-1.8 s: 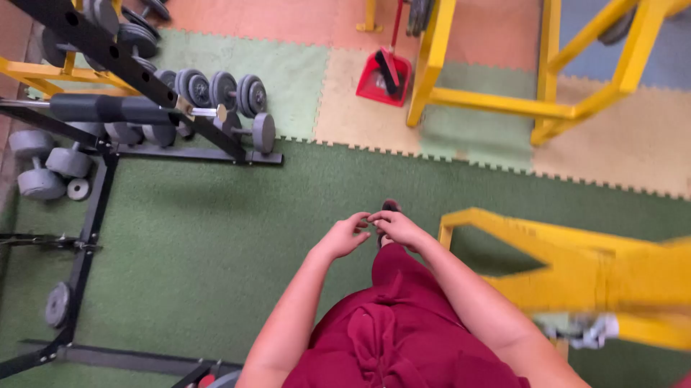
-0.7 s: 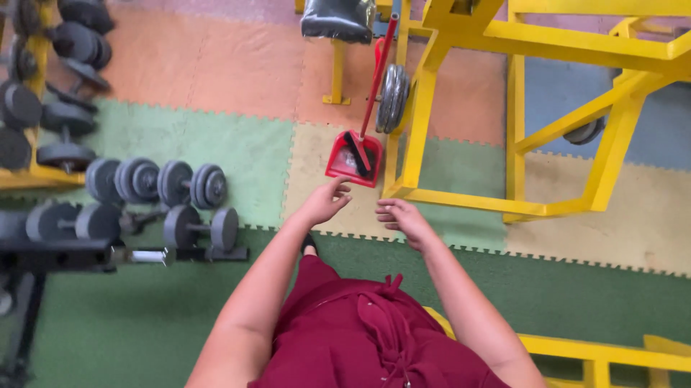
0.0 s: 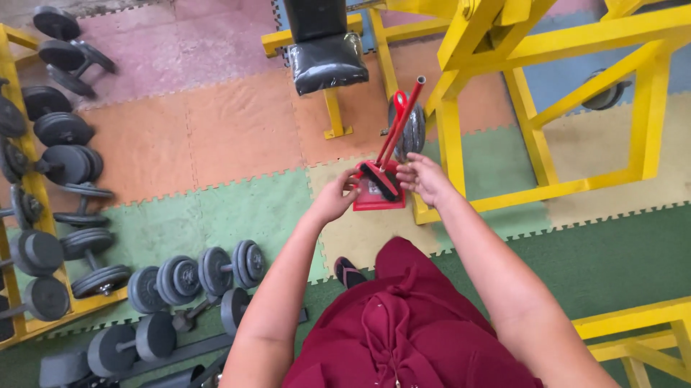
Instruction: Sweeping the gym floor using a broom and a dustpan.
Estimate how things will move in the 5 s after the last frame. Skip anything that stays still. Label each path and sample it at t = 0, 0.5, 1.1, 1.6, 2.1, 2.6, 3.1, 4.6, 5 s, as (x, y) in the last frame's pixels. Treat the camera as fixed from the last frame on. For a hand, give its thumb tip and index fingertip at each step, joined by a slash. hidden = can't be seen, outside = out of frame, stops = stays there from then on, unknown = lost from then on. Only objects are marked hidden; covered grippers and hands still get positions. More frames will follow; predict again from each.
red broom with black bristles: (395, 134) (391, 147) (381, 157) (378, 168) (398, 178) (383, 174) (382, 158) stops
red long-handled dustpan: (378, 188) (378, 188) (387, 146) (379, 135) (378, 129) (385, 131) (395, 131) (376, 142) (375, 149)
left hand: (358, 192)/(356, 170) (348, 162)/(344, 149) (380, 115)/(385, 86) (386, 108)/(405, 99) (390, 124)/(399, 125) (378, 129)/(386, 125) (375, 131)/(382, 127) (380, 135)/(378, 141) (369, 131)/(368, 134)
right hand: (411, 165)/(407, 155) (402, 95)/(415, 87) (396, 79)/(403, 89) (408, 82)/(404, 91) (402, 105)/(398, 112) (383, 107)/(384, 113) (374, 94)/(377, 105) (388, 79)/(388, 92) (391, 76)/(387, 86)

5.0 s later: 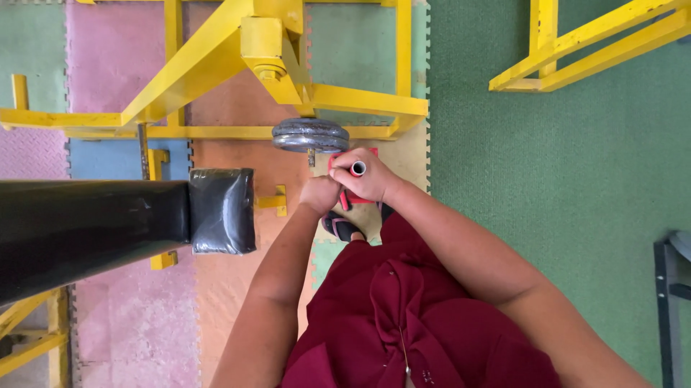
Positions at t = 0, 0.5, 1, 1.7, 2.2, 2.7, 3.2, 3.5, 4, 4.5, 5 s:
red broom with black bristles: (353, 178) (364, 169) (401, 159) (506, 211) (565, 258) (542, 272) (596, 312) (528, 240) (568, 252) (505, 205) (594, 231)
red long-handled dustpan: (356, 185) (355, 179) (356, 176) (403, 190) (470, 204) (519, 203) (545, 184) (552, 173) (557, 167) (556, 164) (565, 176)
left hand: (335, 188)/(335, 188) (356, 180)/(345, 182) (344, 189)/(326, 187) (365, 210)/(347, 218) (428, 214)/(410, 230) (488, 198)/(465, 205) (526, 174)/(493, 165) (540, 163)/(514, 158) (551, 158)/(533, 152) (547, 154)/(528, 149) (554, 160)/(530, 153)
right hand: (333, 176)/(341, 181) (362, 157)/(372, 167) (408, 145)/(413, 158) (538, 219)/(532, 216) (621, 269)/(587, 272) (551, 322)/(546, 317) (576, 338)/(567, 341) (488, 250)/(488, 254) (542, 297)/(540, 291) (473, 219)/(477, 220) (570, 268)/(565, 262)

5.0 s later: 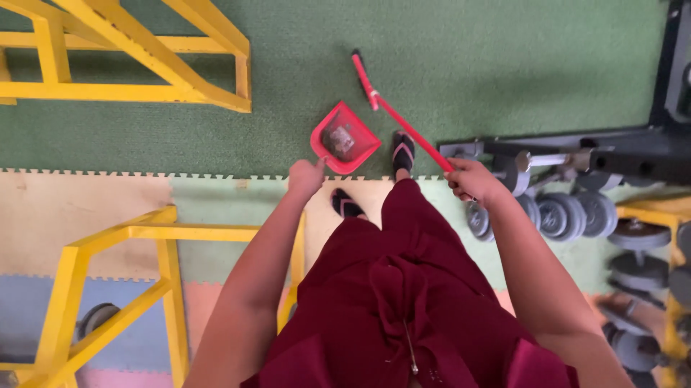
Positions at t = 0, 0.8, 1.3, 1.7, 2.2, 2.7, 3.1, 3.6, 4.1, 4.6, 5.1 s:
red broom with black bristles: (408, 129) (484, 41) (472, 47) outside (429, 83) (503, 10) (347, 46) outside (309, 47) outside outside
red long-handled dustpan: (344, 139) (388, 56) (391, 49) (391, 48) (385, 54) (337, 36) (298, 11) (287, 2) outside outside outside
left hand: (326, 157)/(319, 179) (359, 94)/(346, 113) (363, 71)/(347, 89) (366, 67)/(349, 83) (357, 70)/(339, 87) (286, 53)/(281, 77) (265, 20)/(250, 37) (261, 3)/(253, 21) (259, 4)/(248, 21) outside/(245, 18) outside
right hand: (447, 176)/(440, 165) (476, 94)/(478, 96) (538, 82)/(523, 84) (549, 36)/(544, 38) (462, 119)/(451, 108) (516, 51)/(513, 52) (345, 102)/(351, 99) (432, 49)/(431, 44) (331, 90)/(334, 84) (448, 8)/(444, 9) outside

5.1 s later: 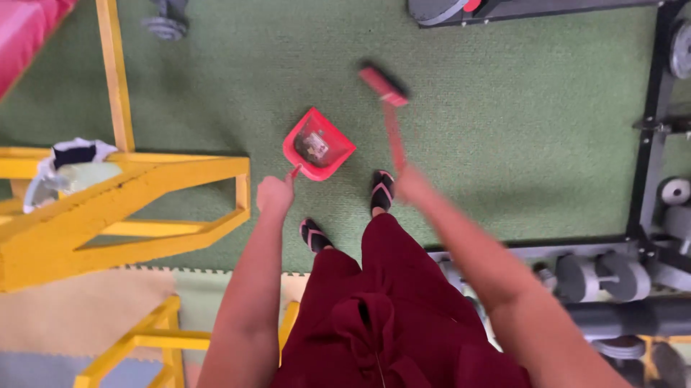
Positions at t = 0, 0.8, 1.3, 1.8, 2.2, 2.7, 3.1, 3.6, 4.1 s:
red broom with black bristles: (394, 129) (421, 64) (365, 160) (416, 70) (311, 178) (332, 112) (284, 155) (310, 100) outside
red long-handled dustpan: (317, 144) (318, 154) (314, 160) (287, 163) (261, 164) (230, 162) (228, 155) (235, 119) (281, 44)
left hand: (290, 175)/(278, 187) (284, 192)/(283, 211) (283, 189)/(274, 203) (248, 195)/(252, 206) (235, 190)/(235, 199) (197, 180)/(203, 188) (201, 171)/(207, 184) (205, 136)/(214, 145) (252, 69)/(253, 78)
right hand: (395, 188)/(401, 185) (434, 110)/(436, 112) (409, 183)/(398, 176) (431, 110)/(434, 114) (334, 215)/(336, 205) (364, 157)/(363, 148) (299, 205)/(306, 202) (360, 138)/(360, 130) (390, 48)/(388, 53)

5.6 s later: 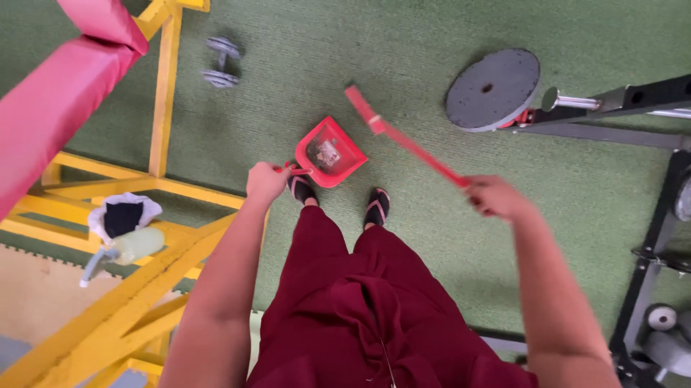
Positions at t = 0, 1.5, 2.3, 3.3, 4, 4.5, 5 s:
red broom with black bristles: (415, 149) (330, 121) (399, 143) (394, 139) (332, 170) (484, 266) (524, 313)
red long-handled dustpan: (329, 153) (263, 98) (261, 100) (274, 106) (296, 132) (414, 195) (489, 238)
left hand: (290, 168)/(279, 171) (240, 101)/(238, 106) (240, 104)/(237, 110) (248, 117)/(243, 117) (259, 142)/(253, 148) (363, 194)/(359, 191) (447, 234)/(443, 223)
right hand: (468, 193)/(458, 182) (321, 174)/(325, 178) (387, 183)/(393, 183) (379, 176)/(380, 183) (356, 217)/(360, 207) (485, 319)/(482, 310) (485, 332)/(489, 335)

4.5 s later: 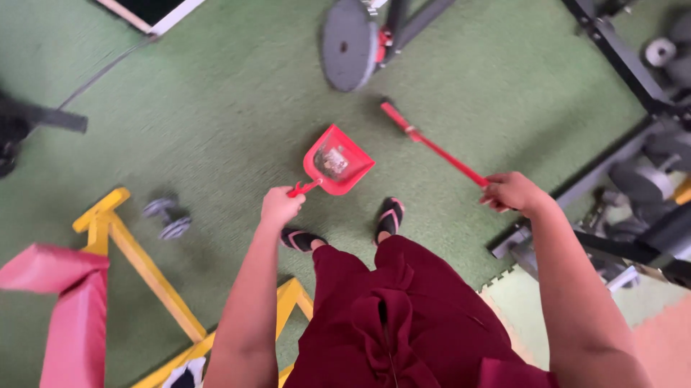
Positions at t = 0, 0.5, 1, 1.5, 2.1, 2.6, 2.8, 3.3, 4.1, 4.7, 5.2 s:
red broom with black bristles: (443, 154) (524, 155) (455, 171) (484, 159) (446, 125) (591, 72) (608, 56) (524, 76) (506, 43) (579, 60) (513, 113)
red long-handled dustpan: (337, 161) (422, 132) (423, 126) (406, 113) (405, 96) (453, 65) (465, 60) (474, 56) (474, 44) (456, 54) (451, 59)
left hand: (301, 197)/(298, 198) (388, 161)/(381, 157) (406, 137)/(392, 138) (381, 120)/(369, 123) (379, 102)/(373, 109) (418, 87)/(414, 92) (437, 82)/(430, 92) (460, 72)/(444, 80) (452, 74)/(440, 78) (438, 74)/(426, 82) (434, 75)/(422, 82)
right hand: (484, 189)/(479, 185) (513, 199)/(520, 198) (480, 234)/(473, 224) (460, 193)/(463, 201) (467, 180)/(460, 179) (593, 112)/(588, 115) (591, 91)/(593, 95) (553, 122)/(539, 122) (500, 107)/(509, 95) (614, 118)/(604, 113) (492, 155)/(495, 161)

